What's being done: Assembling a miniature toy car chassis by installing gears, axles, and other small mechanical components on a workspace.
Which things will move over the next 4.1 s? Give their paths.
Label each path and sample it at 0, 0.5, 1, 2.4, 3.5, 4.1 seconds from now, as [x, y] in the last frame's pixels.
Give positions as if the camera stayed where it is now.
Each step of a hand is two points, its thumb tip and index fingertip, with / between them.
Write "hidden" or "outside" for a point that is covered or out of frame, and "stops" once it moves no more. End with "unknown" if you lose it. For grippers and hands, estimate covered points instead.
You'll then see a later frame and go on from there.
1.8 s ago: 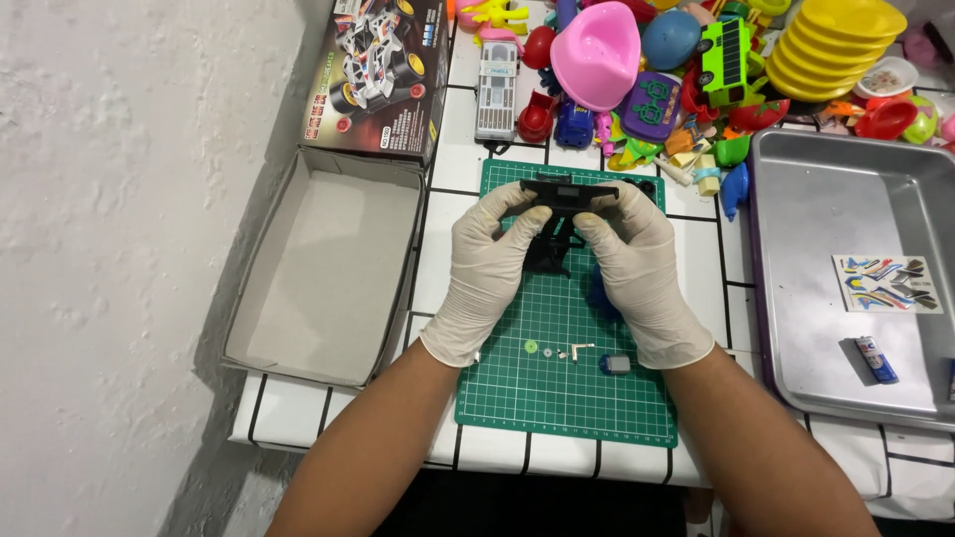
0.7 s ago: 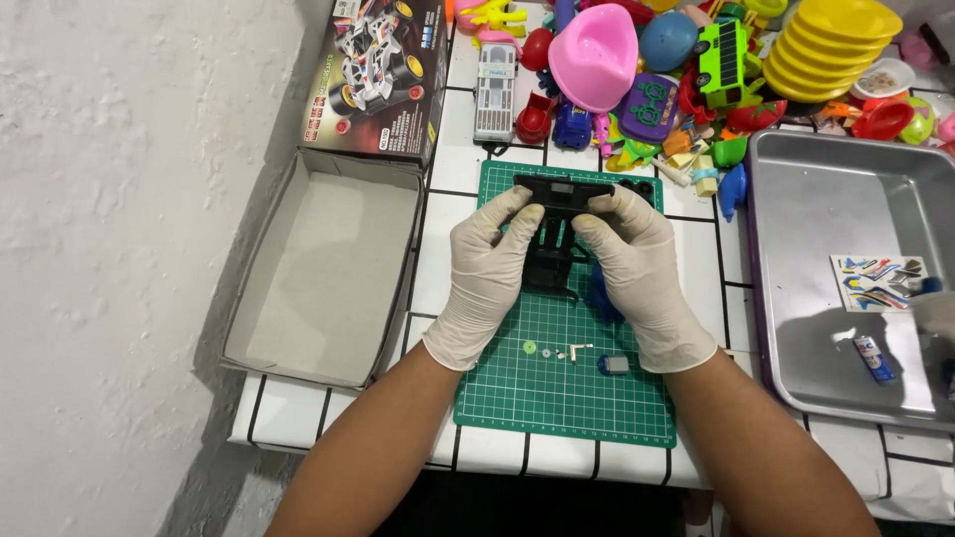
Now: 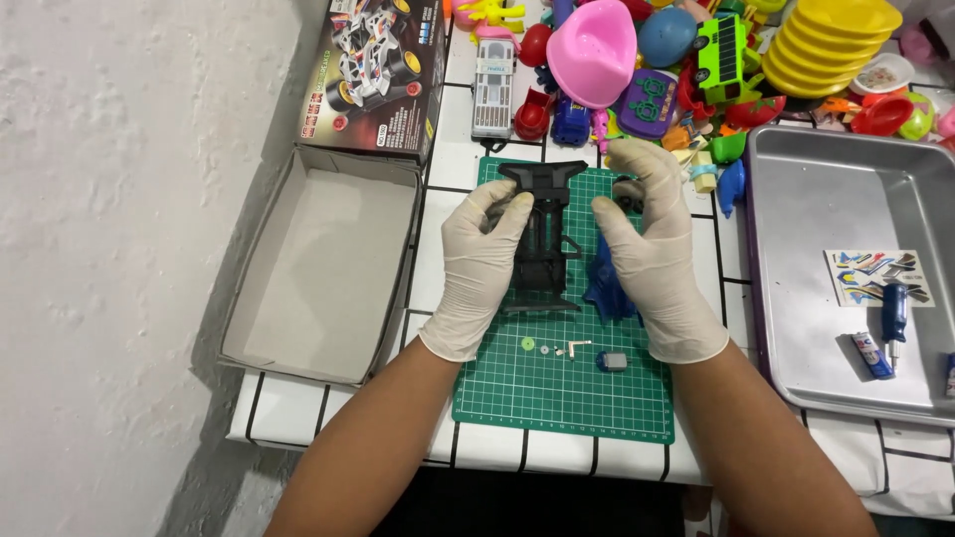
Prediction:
black toy car chassis: [542, 239] [546, 247] [548, 252] [551, 253] [550, 264] [550, 264]
left hand: [528, 194]/[523, 190] [539, 201]/[532, 193] [542, 202]/[538, 196] [491, 184]/[491, 168] [493, 187]/[502, 174] [512, 201]/[490, 261]
right hand: [589, 195]/[616, 143] [553, 224]/[561, 194] [559, 227]/[561, 195] [567, 222]/[566, 204] [647, 196]/[693, 118] [684, 171]/[690, 226]

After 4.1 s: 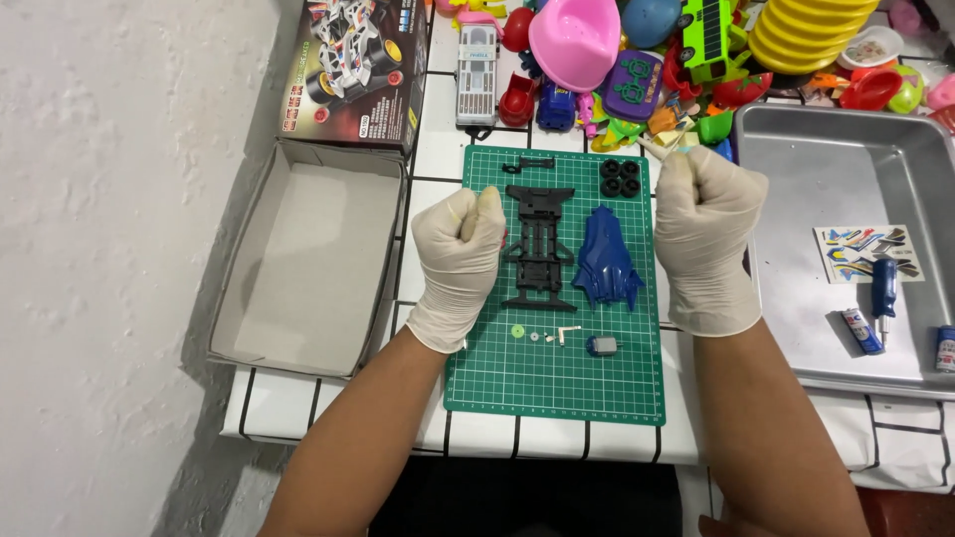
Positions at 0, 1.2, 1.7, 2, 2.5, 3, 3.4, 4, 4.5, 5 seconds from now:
thin metal axle: hidden [458, 315] [458, 315] [458, 315] [458, 315] [458, 315] [458, 315] [439, 312] [436, 312] [462, 286]
left hand: [497, 189]/[477, 250] outside outside [695, 495]/[681, 389] [515, 341]/[509, 326] [493, 377]/[458, 297] [490, 371]/[449, 298] [430, 326]/[437, 307] [426, 326]/[426, 339] [449, 292]/[450, 299]

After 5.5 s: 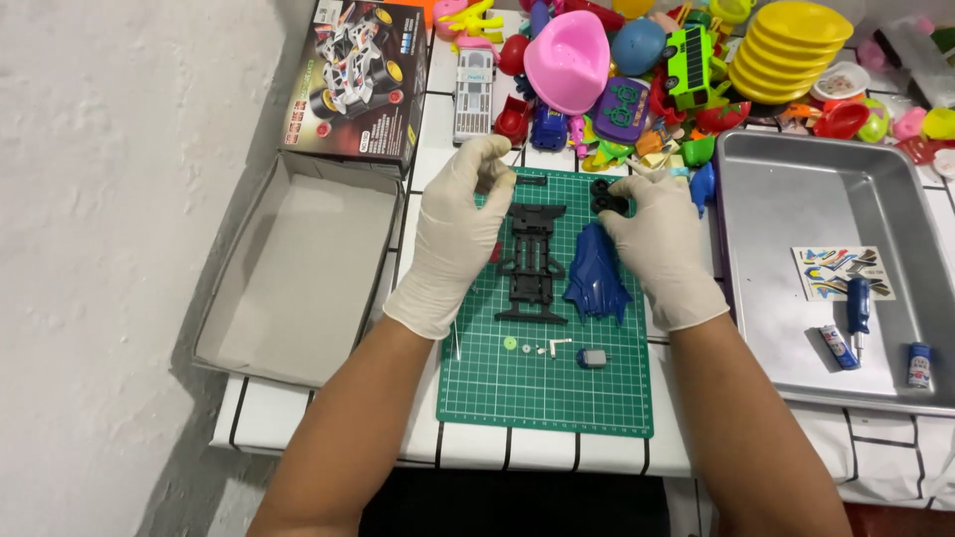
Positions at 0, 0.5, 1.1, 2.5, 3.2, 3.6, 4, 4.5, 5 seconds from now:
thin metal axle: [515, 161] [546, 178] [557, 189] [564, 201] [574, 194] [572, 196] [568, 194] stops
black toy wheel: [601, 204] [604, 201] [588, 192] [591, 200] [615, 189] [606, 196] stops
left hand: [509, 170]/[509, 153] [523, 193]/[535, 183] [535, 200]/[545, 190] [547, 205]/[553, 205] [553, 208]/[557, 191] [547, 203]/[550, 202] [537, 197]/[544, 190] stops
right hand: [606, 212]/[611, 192] [595, 211]/[614, 194] [580, 200]/[590, 168] [591, 208]/[588, 180] [610, 190]/[602, 174] [606, 193]/[598, 181] [602, 195]/[599, 180] [590, 204]/[593, 175] [582, 213]/[591, 176]

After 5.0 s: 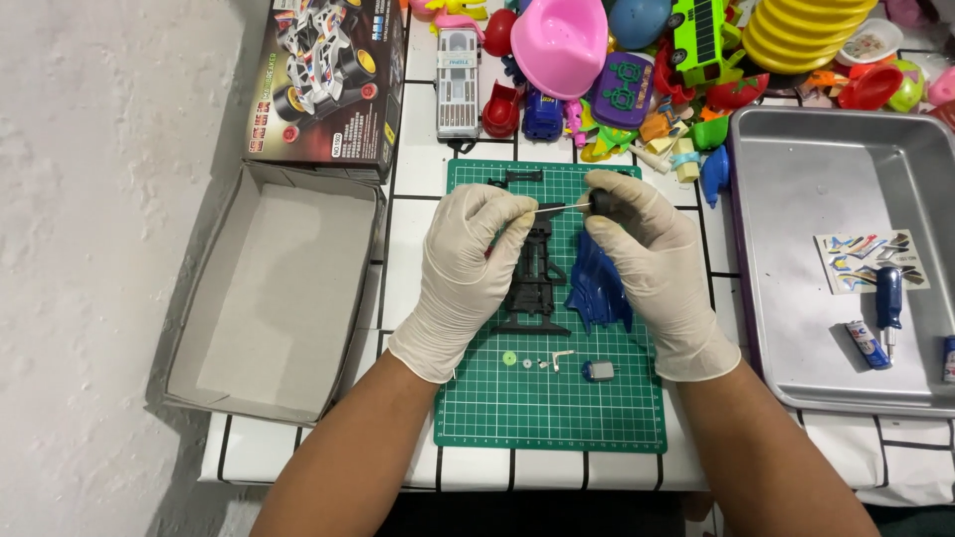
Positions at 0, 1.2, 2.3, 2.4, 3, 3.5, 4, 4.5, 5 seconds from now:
thin metal axle: [560, 209] [615, 157] [617, 169] [615, 172] hidden hidden hidden hidden hidden
black toy wheel: [600, 201] [628, 194] [624, 185] [618, 188] [606, 203] stops
thin metal axle: hidden [453, 373] [453, 373] [453, 373] [453, 373] [453, 373] [453, 373] [457, 343] [462, 309]
left hand: [528, 208]/[533, 208] [481, 186]/[481, 158] [525, 212]/[470, 135] [523, 212]/[473, 138] [519, 210]/[483, 145] [518, 207]/[481, 140] [500, 227]/[500, 200] [461, 347]/[442, 348] [442, 344]/[435, 355]
right hand: [582, 221]/[590, 179] [621, 188]/[641, 171] [614, 195]/[628, 165] [604, 197]/[619, 167] [600, 207]/[602, 185] [643, 200]/[618, 175] [630, 175]/[613, 163] [603, 178]/[610, 159] [610, 171]/[622, 158]

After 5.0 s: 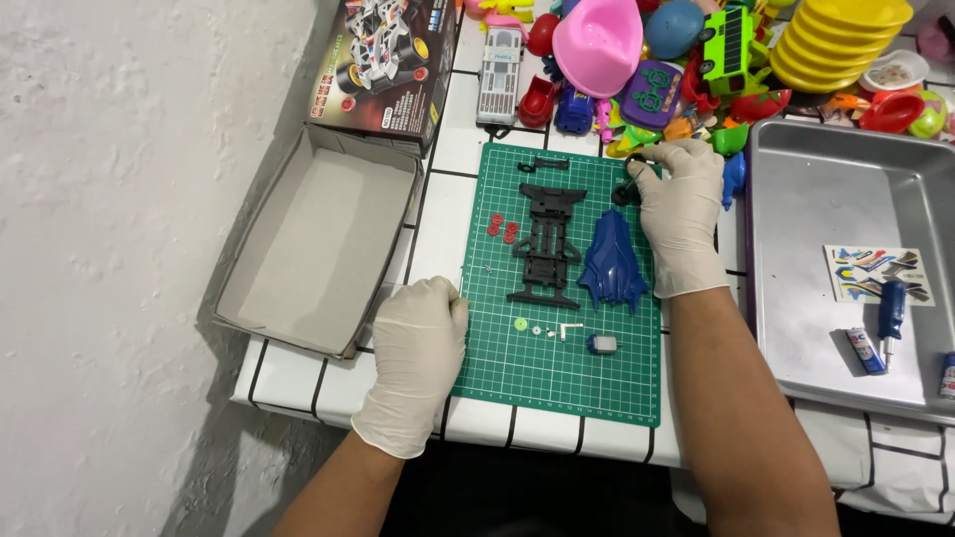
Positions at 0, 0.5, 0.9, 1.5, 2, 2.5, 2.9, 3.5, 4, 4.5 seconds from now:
thin metal axle: [482, 260] [491, 224] [588, 155] [570, 181] [570, 188] [571, 189] hidden hidden hidden [558, 199]
black toy wheel: [636, 166] [698, 136] [663, 144] [596, 185] [592, 189] [592, 198] stops
left hand: [459, 303]/[452, 311] [483, 237]/[486, 242] [567, 165]/[576, 157] [555, 184]/[570, 182] [559, 189]/[570, 189] [562, 192]/[569, 196] [564, 191]/[569, 200] [564, 191]/[568, 205] [563, 191]/[566, 206] [573, 194]/[572, 157]
right hand: [631, 166]/[643, 154] [683, 142]/[708, 118] [663, 158]/[676, 129] [605, 201]/[607, 170] [599, 203]/[601, 176] [598, 211]/[602, 184] [598, 210]/[600, 188] [593, 213]/[598, 192] [590, 212]/[595, 195] [600, 209]/[600, 186]

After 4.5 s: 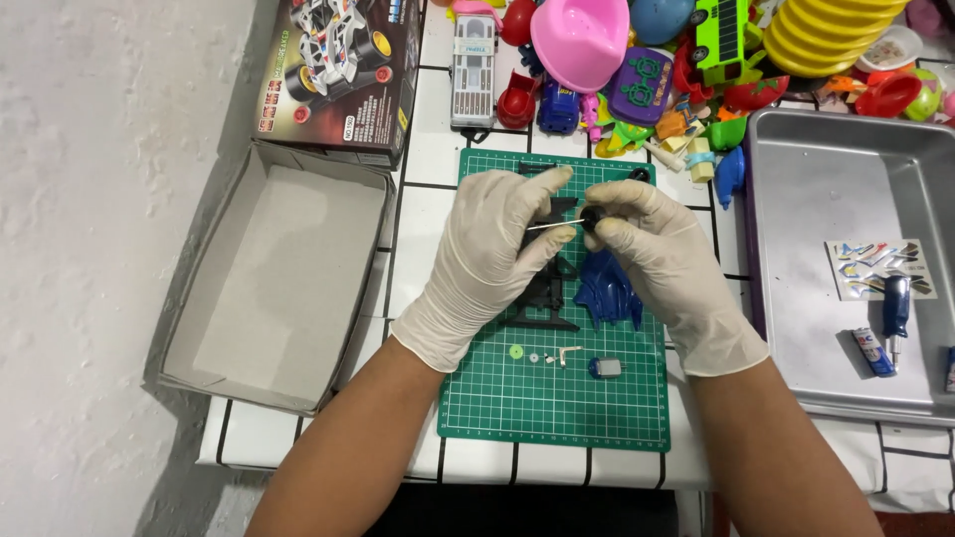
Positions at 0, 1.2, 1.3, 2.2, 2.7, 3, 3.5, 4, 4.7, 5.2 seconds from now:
thin metal axle: [554, 225] [576, 207] [575, 214] [595, 212] [622, 180] [667, 111] [627, 161] stops
black toy wheel: [589, 218] [555, 215] [556, 217] [559, 214] [583, 181] [643, 128] [611, 176] [615, 178] stops
left hand: [572, 221]/[570, 180] [571, 230]/[569, 182] [572, 234]/[571, 188] [578, 228]/[573, 188] [573, 222]/[556, 164] [528, 190]/[513, 150] [517, 176]/[509, 144] [515, 177]/[509, 149] [511, 181]/[509, 145] [504, 189]/[509, 192]
right hand: [598, 228]/[595, 200] [588, 220]/[588, 214] [586, 226]/[587, 220] [600, 220]/[611, 193] [658, 174]/[661, 168] [688, 107]/[689, 98] [626, 152]/[624, 140] [634, 152]/[630, 141] [756, 132]/[768, 115] [748, 149]/[740, 143]

